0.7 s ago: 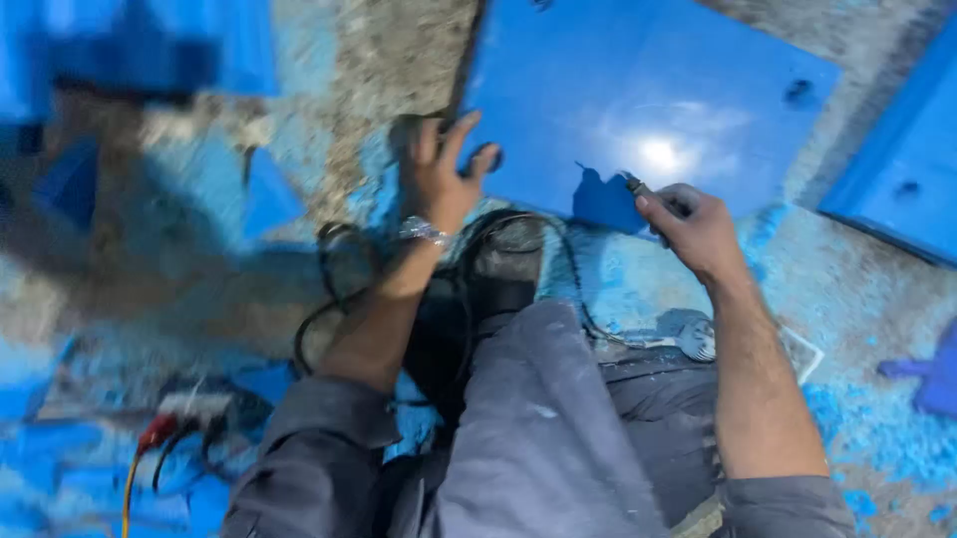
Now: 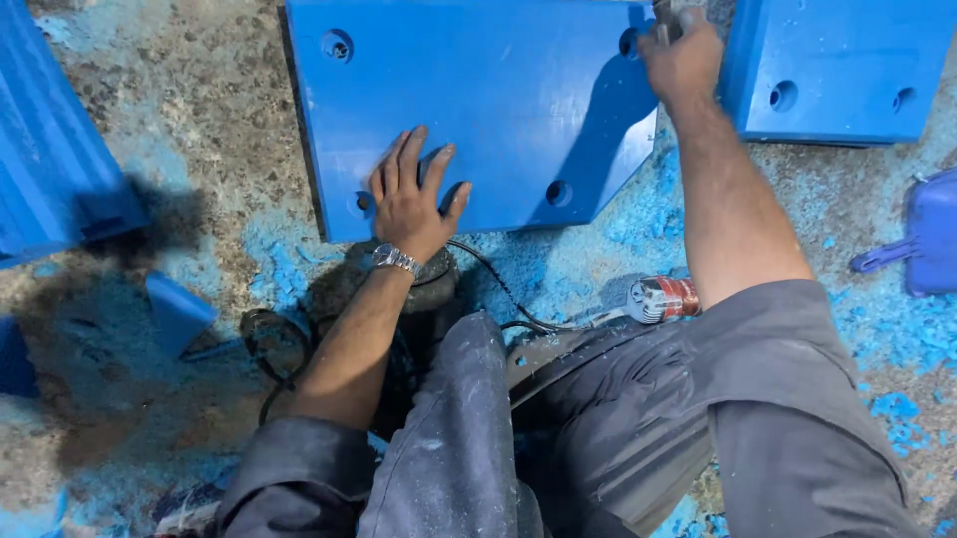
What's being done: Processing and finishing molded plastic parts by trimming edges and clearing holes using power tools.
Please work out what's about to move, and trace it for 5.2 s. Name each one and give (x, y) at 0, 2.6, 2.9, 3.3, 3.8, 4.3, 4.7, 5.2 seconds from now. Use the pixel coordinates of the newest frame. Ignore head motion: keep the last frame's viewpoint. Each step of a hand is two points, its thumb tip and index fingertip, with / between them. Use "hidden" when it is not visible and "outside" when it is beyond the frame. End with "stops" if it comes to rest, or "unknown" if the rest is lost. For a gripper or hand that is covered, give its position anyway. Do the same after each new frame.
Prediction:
small hand deburring tool: (665, 21) hidden (692, 16) (624, 94) (669, 51) (660, 61) (653, 69) (657, 52)

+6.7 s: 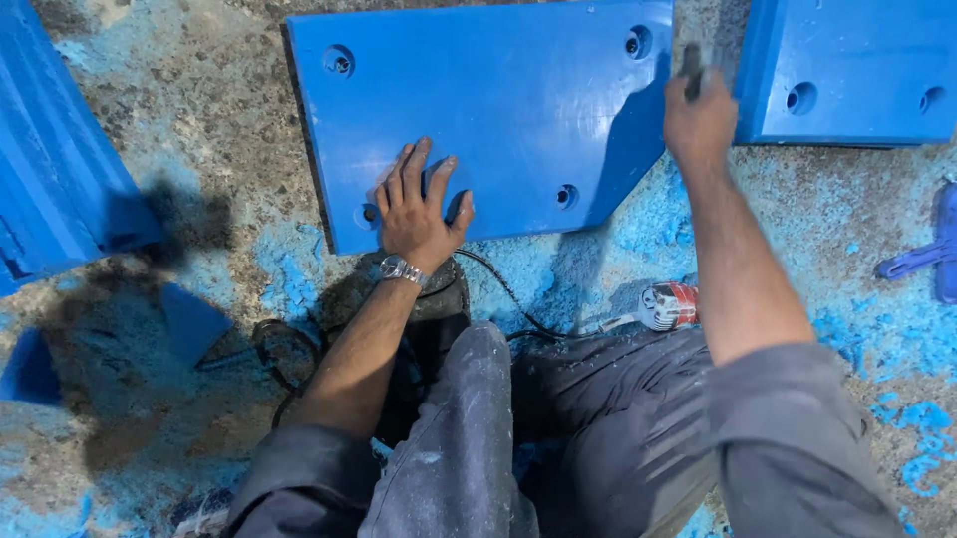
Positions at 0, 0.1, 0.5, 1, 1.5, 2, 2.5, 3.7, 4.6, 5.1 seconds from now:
blue plastic plate with four holes: (481, 123) (484, 115) (486, 107) (479, 130) (484, 122) (482, 115) (488, 87) (483, 126) (481, 128) (498, 110)
small hand deburring tool: (692, 72) (680, 125) (598, 257) (693, 73) (677, 18) (697, 28) (591, 52) (692, 11) (419, 56) (263, 81)
left hand: (467, 194)/(451, 161) (466, 193)/(452, 163) (512, 247)/(506, 231) (515, 242)/(504, 159) (516, 236)/(505, 160) (516, 234)/(504, 156) (430, 96)/(394, 31) (414, 191)/(371, 148) (415, 194)/(367, 150) (415, 196)/(378, 159)
right hand: (674, 77)/(690, 83) (660, 127)/(674, 137) (590, 251)/(611, 255) (679, 75)/(688, 64) (677, 31)/(686, 2) (692, 39)/(712, 24) (582, 59)/(591, 41) (681, 20)/(696, 2) (434, 49)/(450, 39) (271, 105)/(274, 71)

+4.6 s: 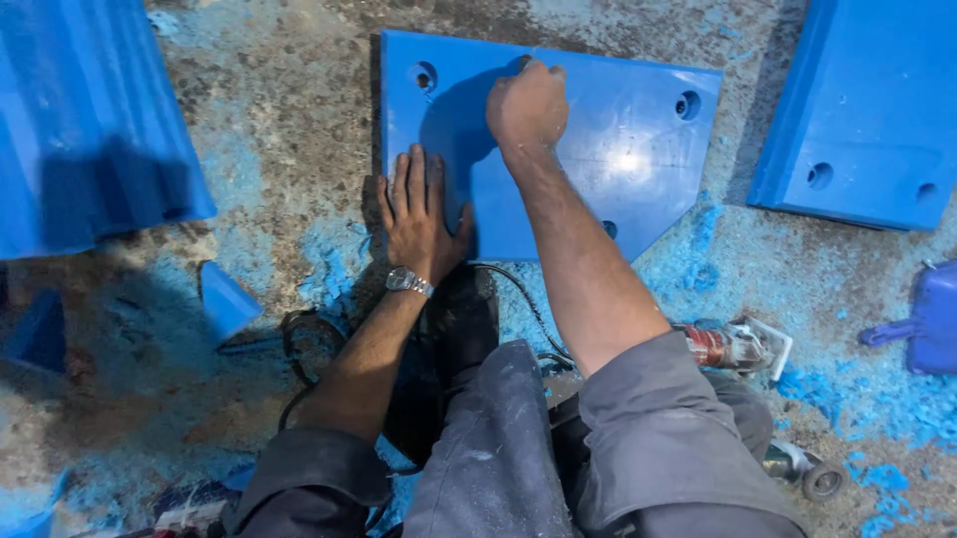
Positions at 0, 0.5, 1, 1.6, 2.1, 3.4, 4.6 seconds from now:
blue plastic plate with four holes: (544, 155) (554, 143) (532, 135) (543, 135) (523, 133) (565, 191) (575, 222)
small hand deburring tool: (495, 82) (346, 74) (453, 50) (291, 125) (434, 47) (541, 258) (612, 264)
left hand: (466, 204)/(432, 155) (456, 208)/(431, 167) (451, 196)/(414, 145) (456, 202)/(423, 152) (450, 198)/(412, 145) (468, 213)/(452, 203) (461, 327)/(456, 290)
right hand: (506, 79)/(520, 73) (348, 97)/(357, 68) (447, 56)/(459, 47) (289, 133)/(305, 127) (424, 52)/(440, 36) (542, 258)/(537, 246) (602, 295)/(614, 264)

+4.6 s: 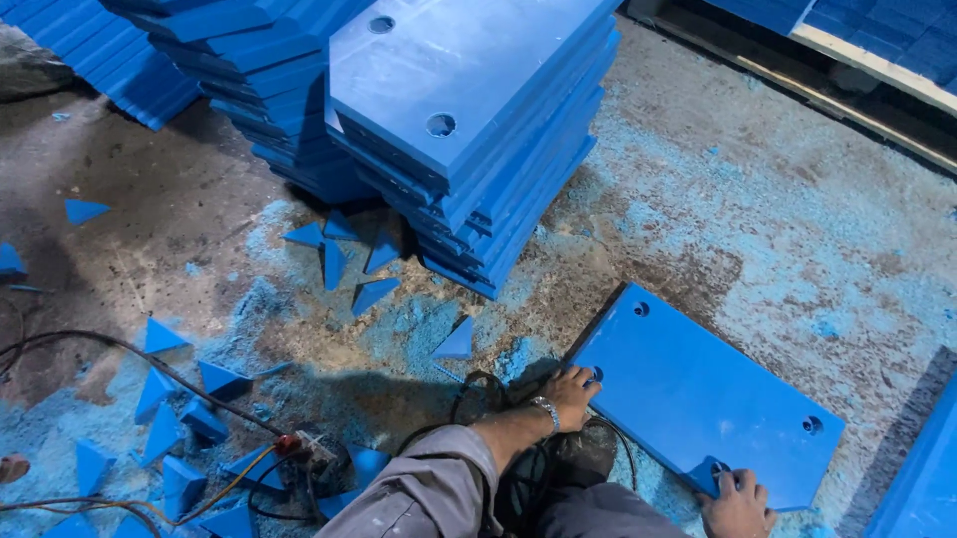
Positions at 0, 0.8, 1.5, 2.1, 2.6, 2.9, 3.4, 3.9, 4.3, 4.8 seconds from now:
blue plastic plate with four holes: (706, 403) (733, 450) (735, 381) (746, 347) (738, 351) (730, 345) (728, 350) (723, 356) stops
small hand deburring tool: (719, 475) (832, 509) outside hidden hidden hidden hidden hidden hidden hidden
green and white angle grinder: outside outside outside outside outside outside (879, 501) (835, 373) (826, 381) (832, 381)
left hand: (584, 419)/(599, 388) (649, 410)/(666, 379) (695, 377)/(722, 358) (702, 339)/(732, 321) (707, 350)/(751, 334) (705, 349)/(746, 333) (740, 396)/(758, 360) (729, 405)/(748, 364) (723, 426)/(749, 371) (726, 429)/(741, 363)
right hand: (699, 501)/(722, 476) (807, 509)/(814, 489) outside outside outside outside (882, 520)/(862, 471) (867, 384)/(822, 353) (832, 390)/(798, 362) (831, 386)/(800, 358)

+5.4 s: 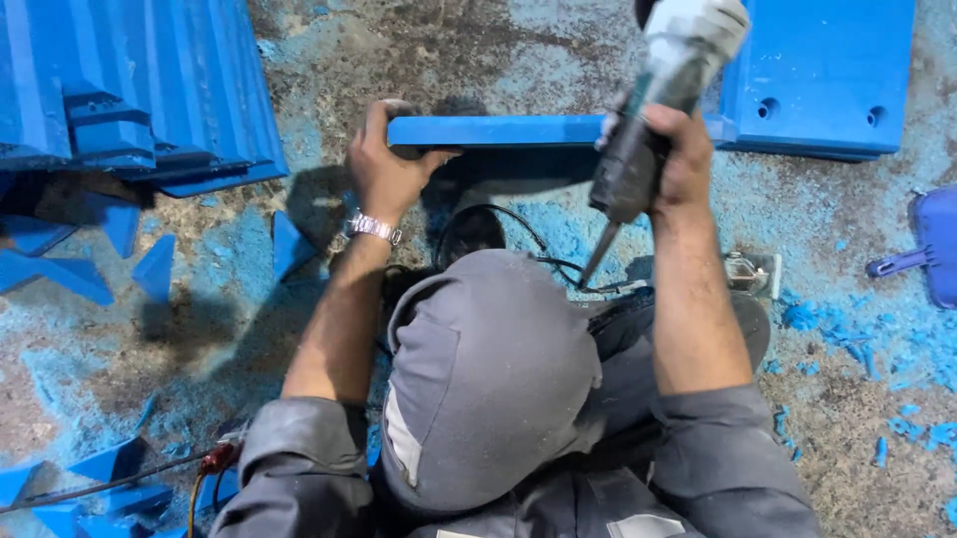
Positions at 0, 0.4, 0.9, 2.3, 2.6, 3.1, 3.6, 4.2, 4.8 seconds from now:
green and white angle grinder: (664, 93) (747, 216) (741, 230) (726, 218) (767, 209) (738, 203) (651, 204) (623, 203) (551, 199)
left hand: (452, 150)/(415, 113) (458, 147)/(419, 116) (458, 148)/(418, 117) (464, 151)/(430, 123) (464, 154)/(435, 128) (455, 144)/(438, 119) (458, 148)/(436, 125) stops
right hand: (657, 113)/(635, 83) (738, 246)/(726, 200) (721, 240)/(732, 212) (695, 242)/(709, 208) (746, 224)/(741, 205) (718, 215)/(729, 194) (625, 229)/(648, 195) (595, 226)/(620, 191) (534, 230)/(558, 181)

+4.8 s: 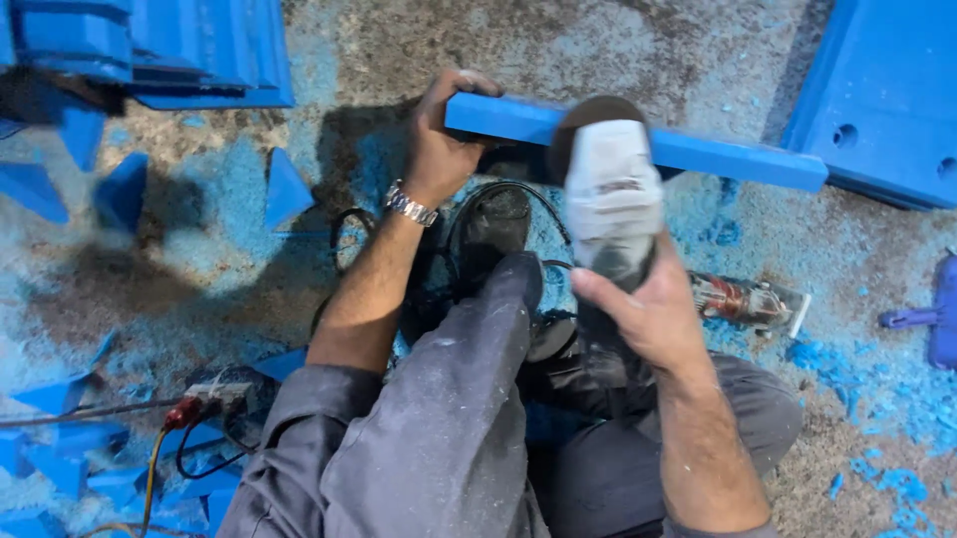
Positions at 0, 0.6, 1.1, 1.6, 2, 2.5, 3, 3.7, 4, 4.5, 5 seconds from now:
blue plastic plate with four holes: (636, 143) (636, 146) (635, 149) (635, 146) (643, 150) (630, 150) (629, 153) (644, 127) (628, 127) (571, 70) (567, 96)
green and white angle grinder: (613, 242) (583, 231) (583, 228) (639, 254) (538, 235) (820, 302) (741, 303) (795, 344) (788, 340) (747, 318) (715, 290)
left hand: (500, 125)/(483, 93) (507, 131)/(487, 95) (508, 138)/(490, 99) (512, 137)/(492, 100) (501, 125)/(495, 99) (514, 132)/(491, 101) (506, 130)/(487, 102) (655, 143)/(687, 108) (714, 147)/(749, 132) (623, 131)/(661, 99) (613, 160)/(645, 125)
right hand: (582, 275)/(624, 213) (558, 261)/(595, 200) (545, 262)/(582, 199) (597, 283)/(624, 235) (522, 267)/(546, 204) (809, 305)/(795, 286) (737, 327)/(735, 277) (810, 364)/(777, 318) (805, 369)/(772, 311) (754, 329)/(730, 299) (723, 287)/(702, 274)

